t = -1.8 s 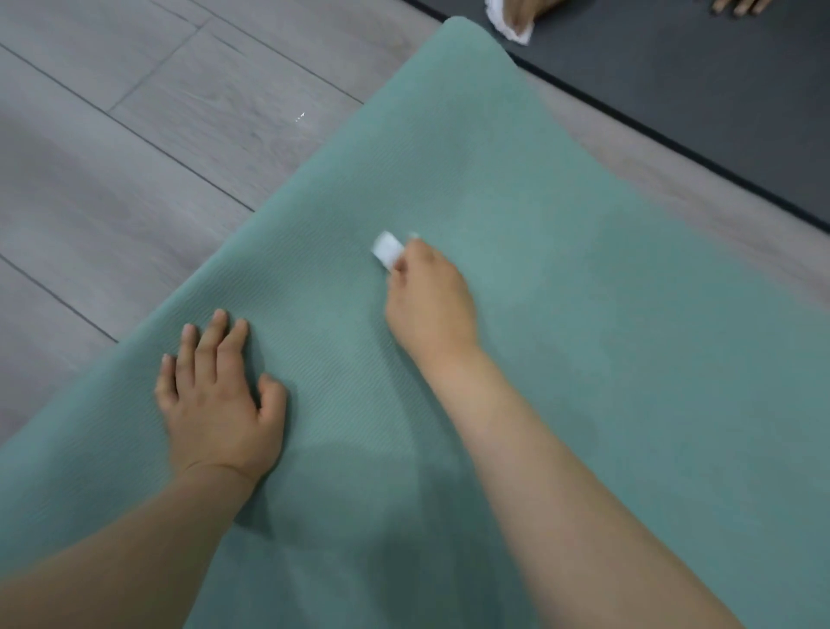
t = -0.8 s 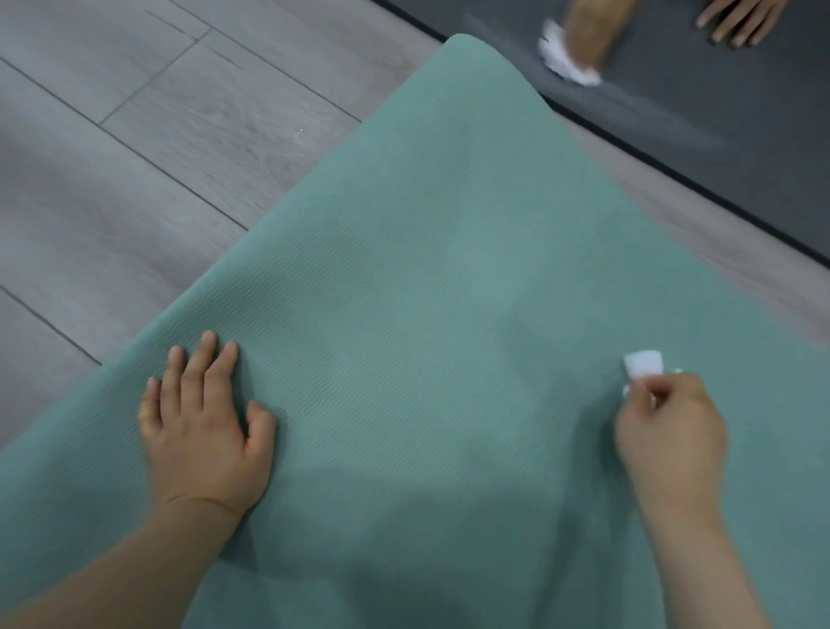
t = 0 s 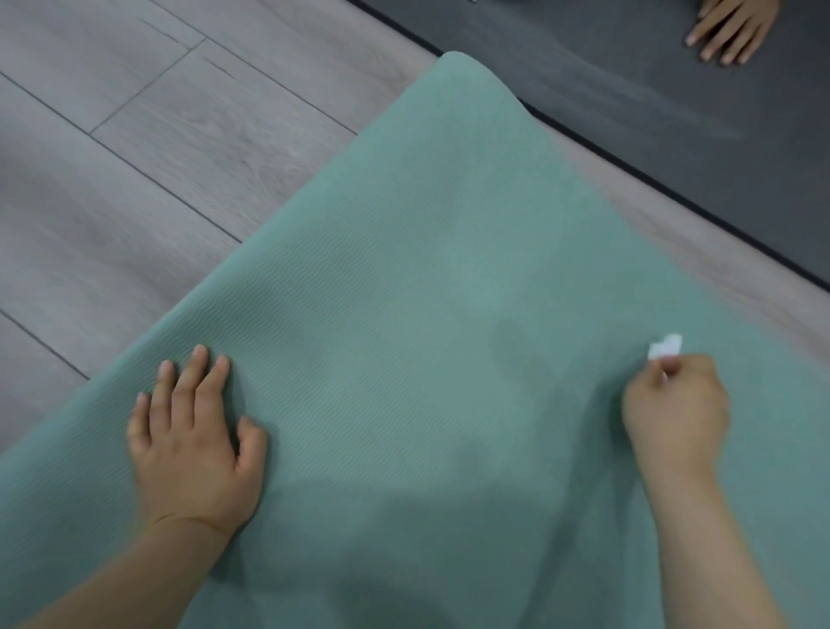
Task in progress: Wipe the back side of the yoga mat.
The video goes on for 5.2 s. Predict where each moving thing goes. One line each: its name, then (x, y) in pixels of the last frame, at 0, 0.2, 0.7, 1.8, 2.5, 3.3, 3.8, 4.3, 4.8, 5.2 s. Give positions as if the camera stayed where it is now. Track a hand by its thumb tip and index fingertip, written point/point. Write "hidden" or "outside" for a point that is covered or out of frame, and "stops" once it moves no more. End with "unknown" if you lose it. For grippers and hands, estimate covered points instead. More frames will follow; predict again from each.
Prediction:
white wipe: (665, 349) (442, 161) (688, 323) (451, 91) (199, 291) (364, 161) (283, 317) (276, 406) (348, 262) (528, 143)
right hand: (666, 357)/(668, 375) (443, 176)/(449, 187) (684, 335)/(689, 350) (463, 99)/(466, 94) (222, 292)/(204, 275) (377, 169)/(376, 155) (321, 320)/(307, 309) (314, 411)/(300, 404) (370, 276)/(363, 266) (536, 159)/(545, 154)

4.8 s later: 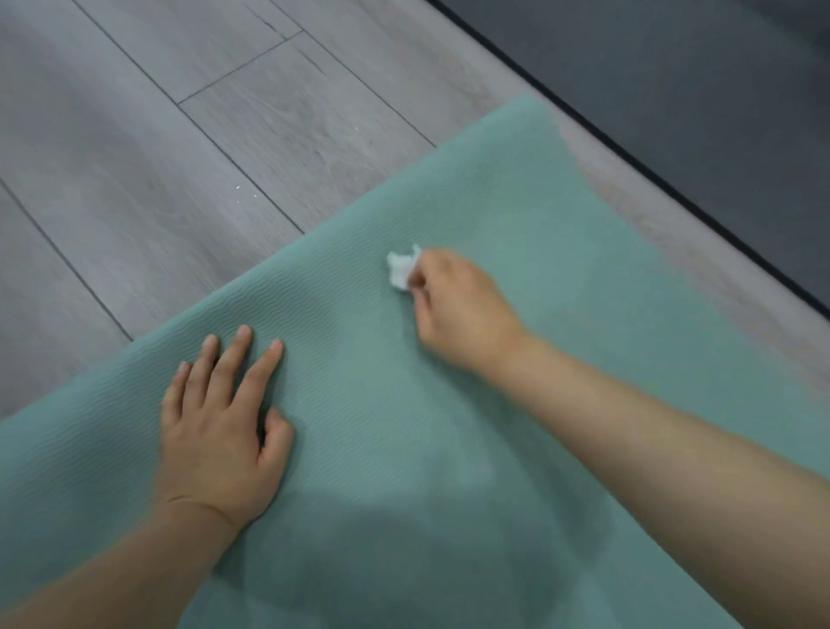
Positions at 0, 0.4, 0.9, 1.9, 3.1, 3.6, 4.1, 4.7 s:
white wipe: (405, 268) (606, 179) (539, 196) (384, 417) (459, 410) (634, 291) (723, 293) (725, 301)
right hand: (424, 286)/(418, 275) (614, 196)/(623, 193) (555, 212)/(547, 205) (409, 440)/(390, 429) (477, 441)/(457, 418) (641, 312)/(641, 305) (734, 313)/(733, 312) (736, 328)/(732, 323)

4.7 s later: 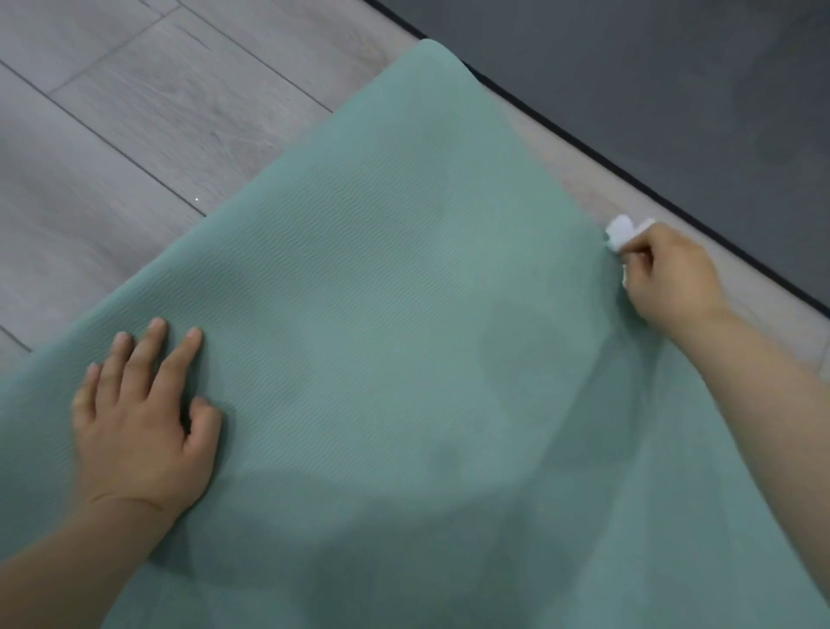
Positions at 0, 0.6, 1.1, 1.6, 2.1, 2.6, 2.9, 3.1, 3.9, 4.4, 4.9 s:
green yoga mat: (415, 415) (415, 415) (415, 415) (415, 415) (415, 415) (415, 415) (415, 415) (415, 415) (415, 415) (335, 563) outside
white wipe: (624, 235) (622, 245) (432, 487) (510, 408) (559, 325) (450, 524) (544, 322) (480, 360) (468, 355) (472, 351) outside
left hand: (200, 400)/(188, 335) (200, 402)/(188, 336) (198, 396)/(187, 333) (197, 397)/(188, 335) (198, 400)/(186, 334) (200, 397)/(189, 334) (201, 400)/(190, 334) (199, 399)/(187, 336) (131, 399)/(99, 324) (5, 469)/outside outside/(203, 600)
right hand: (635, 258)/(633, 254) (635, 265)/(631, 260) (449, 507)/(419, 481) (512, 444)/(507, 406) (560, 358)/(552, 352) (588, 388)/(591, 379) (546, 351)/(540, 350) (480, 396)/(471, 386) (469, 397)/(463, 387) (475, 384)/(467, 374) outside

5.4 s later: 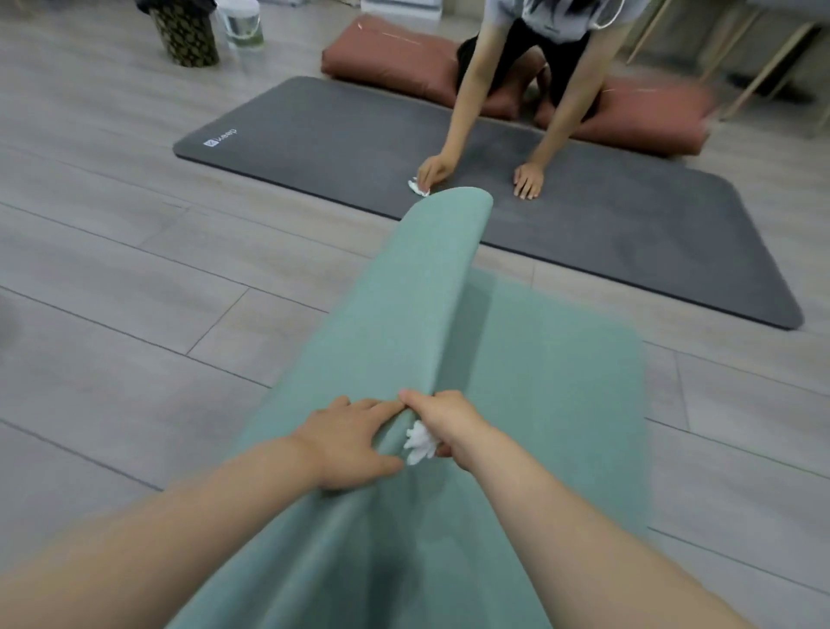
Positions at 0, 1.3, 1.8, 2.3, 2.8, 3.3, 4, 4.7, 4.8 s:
green yoga mat: (447, 441) outside outside outside outside outside outside outside outside
white wipe: (420, 442) hidden hidden outside outside hidden hidden hidden hidden
left hand: (402, 455)/(406, 397) (627, 502)/(626, 516) (708, 545)/(678, 563) (816, 602)/(702, 511) outside/(661, 551) (721, 598)/(675, 596) outside outside outside
right hand: (398, 393)/(409, 416) outside outside outside outside outside outside outside outside

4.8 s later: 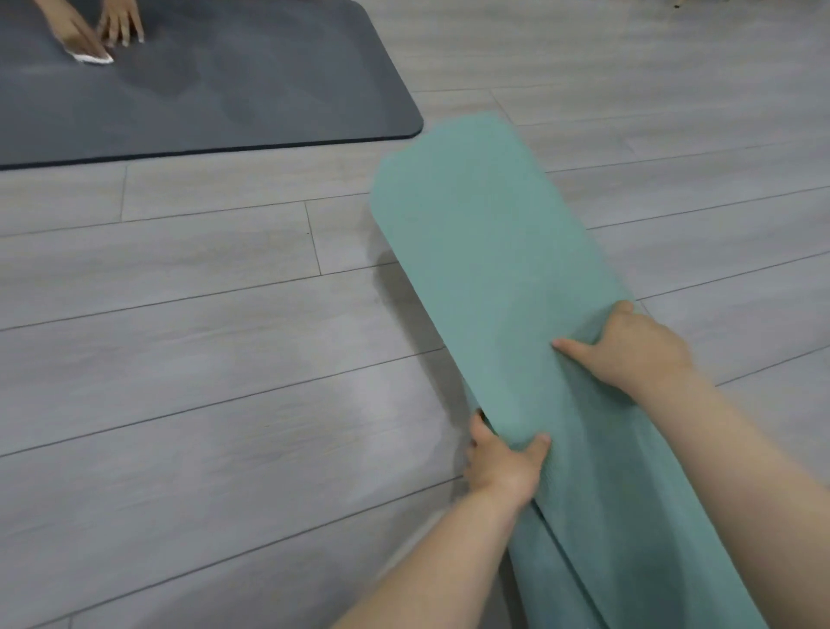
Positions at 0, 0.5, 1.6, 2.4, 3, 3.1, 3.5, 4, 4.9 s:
green yoga mat: (558, 389) (557, 390) (589, 390) (462, 379) (226, 444) (228, 440) (207, 444) (211, 432) (211, 432)
white wipe: hidden (629, 399) hidden (418, 375) (154, 476) (102, 514) (52, 512) (46, 546) (84, 451)
left hand: (552, 429)/(490, 416) (552, 436)/(539, 441) (536, 431)/(480, 371) (283, 333)/(295, 321) outside outside outside outside outside
right hand: (557, 337)/(628, 313) (578, 337)/(618, 333) (646, 329)/(674, 347) (395, 301)/(383, 309) (125, 431)/(144, 406) (79, 480)/(100, 455) (58, 499)/(64, 486) (31, 552)/(64, 522) (81, 460)/(93, 449)

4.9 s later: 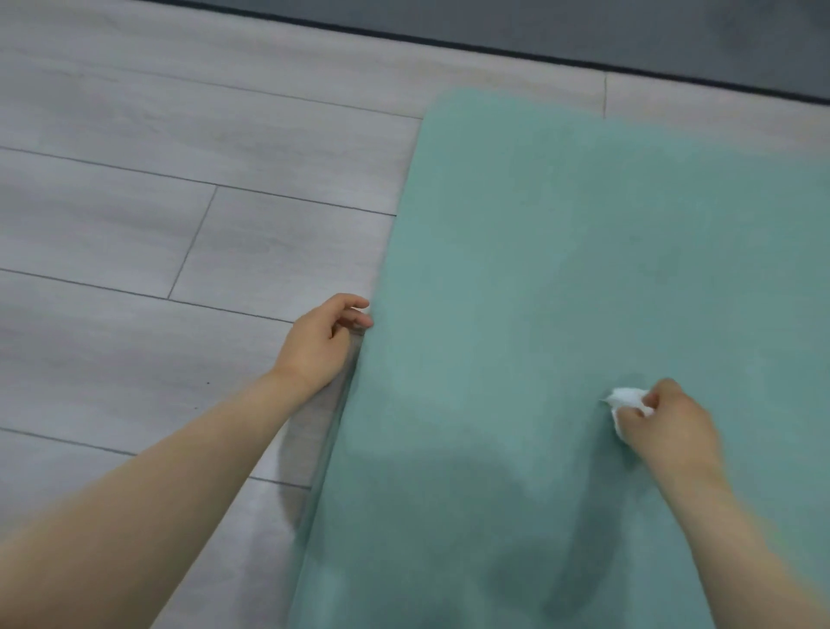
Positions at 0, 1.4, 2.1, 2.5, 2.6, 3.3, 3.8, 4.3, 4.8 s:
white wipe: (628, 406) (562, 425) (500, 474) (508, 490) (392, 457) (351, 471) (641, 545) (434, 530) (506, 522)
left hand: (331, 335)/(365, 309) (339, 372)/(361, 363) (333, 387)/(358, 380) (325, 370)/(345, 366) (328, 372)/(348, 369) (334, 397)/(352, 380) (322, 393)/(340, 384) (317, 453)/(324, 465) (357, 455)/(357, 448)
right hand: (623, 413)/(642, 410) (571, 430)/(579, 432) (507, 484)/(509, 478) (514, 471)/(516, 463) (404, 455)/(410, 454) (375, 471)/(364, 447) (641, 542)/(668, 551) (451, 553)/(446, 532) (513, 536)/(512, 532)

